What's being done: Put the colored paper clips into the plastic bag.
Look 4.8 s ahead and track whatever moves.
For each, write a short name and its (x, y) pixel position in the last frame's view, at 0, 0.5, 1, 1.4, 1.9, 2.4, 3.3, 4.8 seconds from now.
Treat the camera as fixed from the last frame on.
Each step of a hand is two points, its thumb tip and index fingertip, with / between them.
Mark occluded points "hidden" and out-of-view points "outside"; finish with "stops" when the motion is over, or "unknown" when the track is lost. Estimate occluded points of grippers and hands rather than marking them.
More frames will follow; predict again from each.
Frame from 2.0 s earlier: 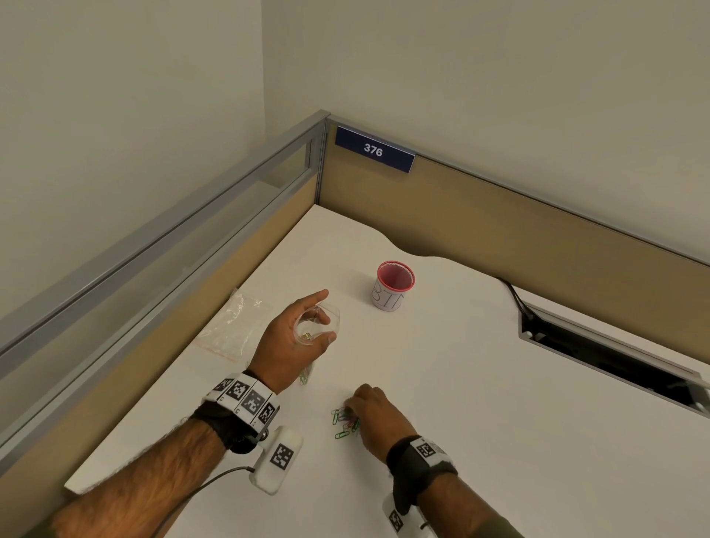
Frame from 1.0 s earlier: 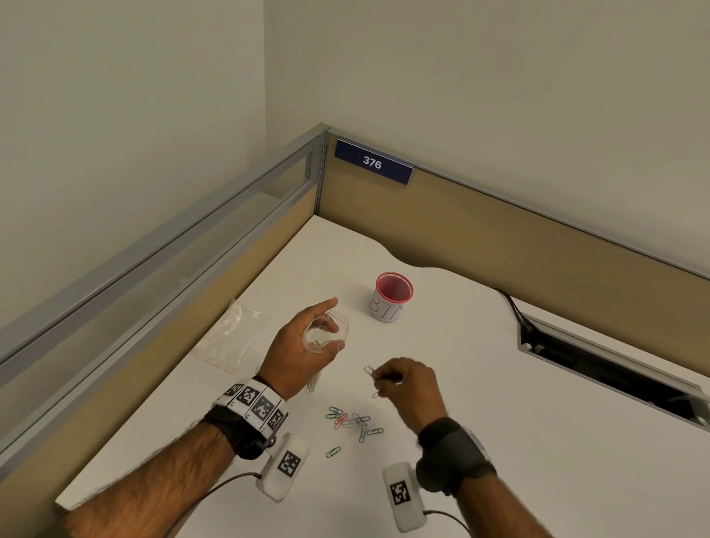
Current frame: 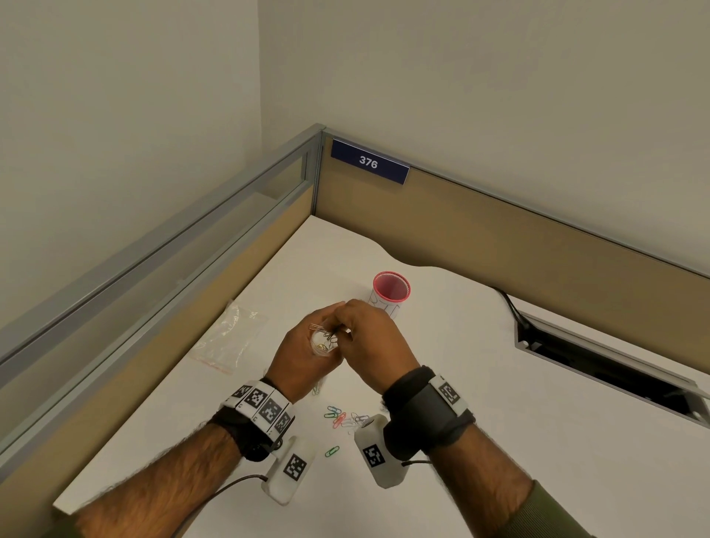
small clear zip bag: (323, 345) (329, 341) (319, 341) (310, 339) (315, 337) (319, 340) (323, 338) (316, 337)
bunch of red and mixed paper clips: (338, 418) (338, 418) (338, 418) (337, 437) (368, 424) (358, 427) (372, 333) hidden
left hand: (345, 348)/(342, 309) (349, 345)/(342, 304) (336, 346)/(331, 303) (329, 343)/(322, 301) (333, 342)/(326, 301) (337, 344)/(331, 302) (340, 343)/(335, 302) (333, 341)/(328, 300)
right hand: (337, 327)/(325, 326) (371, 305)/(357, 302) (357, 400)/(343, 389) (341, 436)/(333, 427) (369, 419)/(365, 413) (366, 423)/(362, 422) (375, 339)/(372, 336) (372, 419)/(365, 411)

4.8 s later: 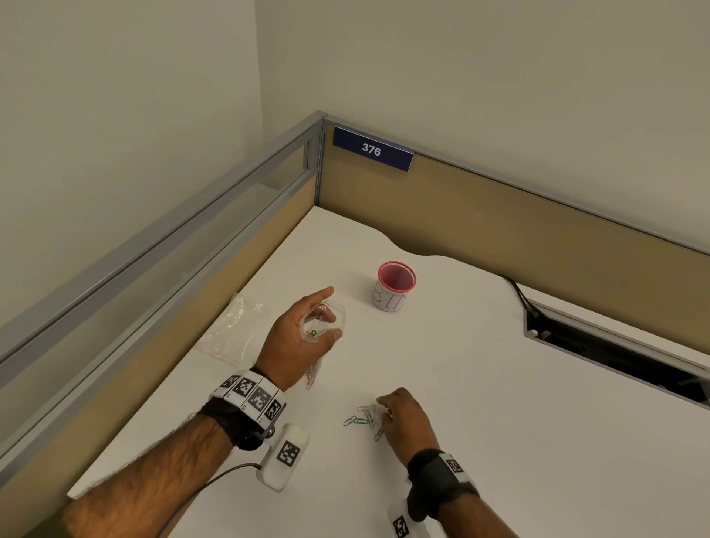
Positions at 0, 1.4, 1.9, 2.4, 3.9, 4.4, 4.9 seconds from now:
small clear zip bag: (319, 328) (322, 325) (323, 326) (334, 329) (327, 329) stops
bunch of green and blue paper clips: (364, 422) (366, 420) (386, 386) (354, 283) hidden hidden hidden
left hand: (337, 332)/(331, 291) (339, 330)/(333, 288) (340, 330)/(333, 289) (353, 330)/(347, 293) (345, 334)/(339, 291) stops
right hand: (379, 409)/(372, 402) (377, 416)/(373, 419) (388, 390)/(386, 389) (353, 292)/(352, 285) (362, 434)/(365, 425) (380, 419)/(377, 421) (376, 430)/(381, 421)

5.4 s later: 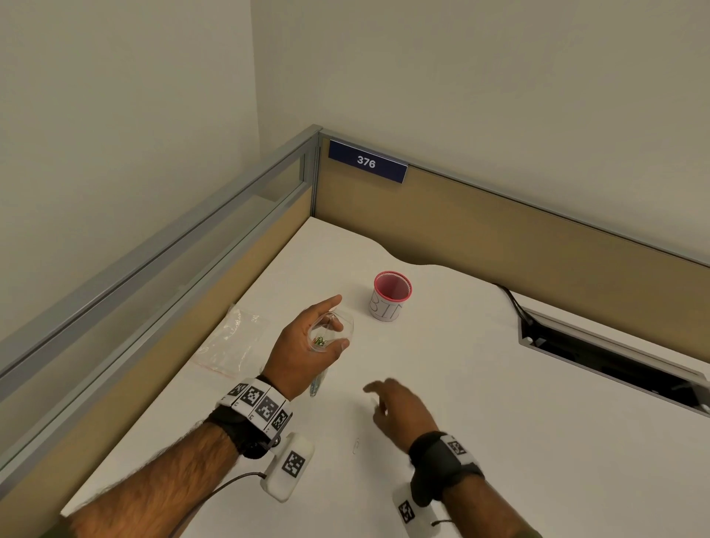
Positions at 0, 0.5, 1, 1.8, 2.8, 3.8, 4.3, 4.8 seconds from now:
dark paper clip: (358, 389) (339, 318) hidden hidden hidden hidden hidden hidden
white paper clip: (357, 446) (357, 446) (365, 434) (376, 418) hidden hidden (350, 325) hidden
left hand: (344, 341)/(338, 299) (349, 343)/(345, 302) (346, 344)/(338, 301) (347, 344)/(340, 301) (343, 341)/(337, 298) (343, 341)/(337, 298) (348, 348)/(339, 304) (356, 353)/(347, 305)
right hand: (378, 400)/(365, 387) (340, 316)/(335, 308) (360, 440)/(355, 436) (376, 419)/(373, 416) (375, 423)/(373, 416) (379, 425)/(369, 415) (355, 322)/(350, 319) (346, 324)/(346, 316)

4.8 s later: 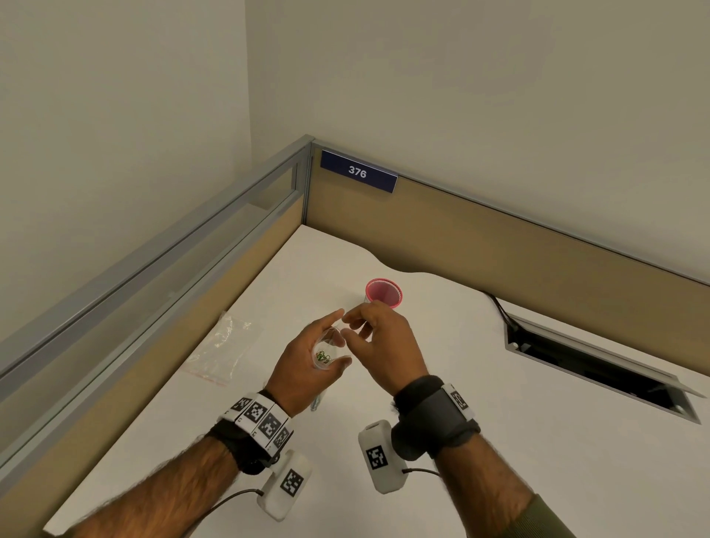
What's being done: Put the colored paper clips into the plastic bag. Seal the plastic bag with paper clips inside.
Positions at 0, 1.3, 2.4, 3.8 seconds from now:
small clear zip bag: (326, 352) (343, 363) (347, 372) (361, 378)
left hand: (350, 358)/(341, 311) (331, 333)/(336, 337) (341, 345)/(338, 344) (371, 355)/(368, 353)
right hand: (341, 329)/(341, 321) (379, 369)/(374, 359) (384, 360)/(384, 362) (376, 355)/(378, 358)

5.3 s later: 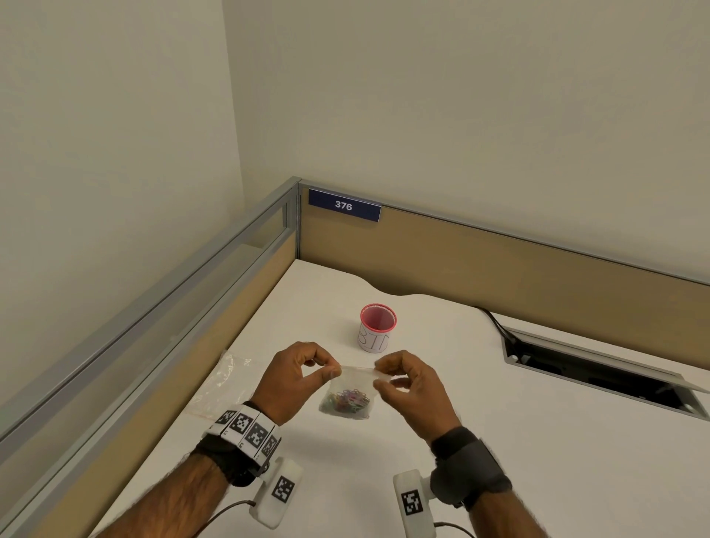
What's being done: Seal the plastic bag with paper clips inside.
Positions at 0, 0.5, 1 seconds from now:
left hand: (337, 370)/(334, 370) (340, 373)/(335, 374) (334, 366)/(329, 385)
right hand: (375, 381)/(378, 372) (364, 375)/(363, 378) (368, 372)/(365, 375)

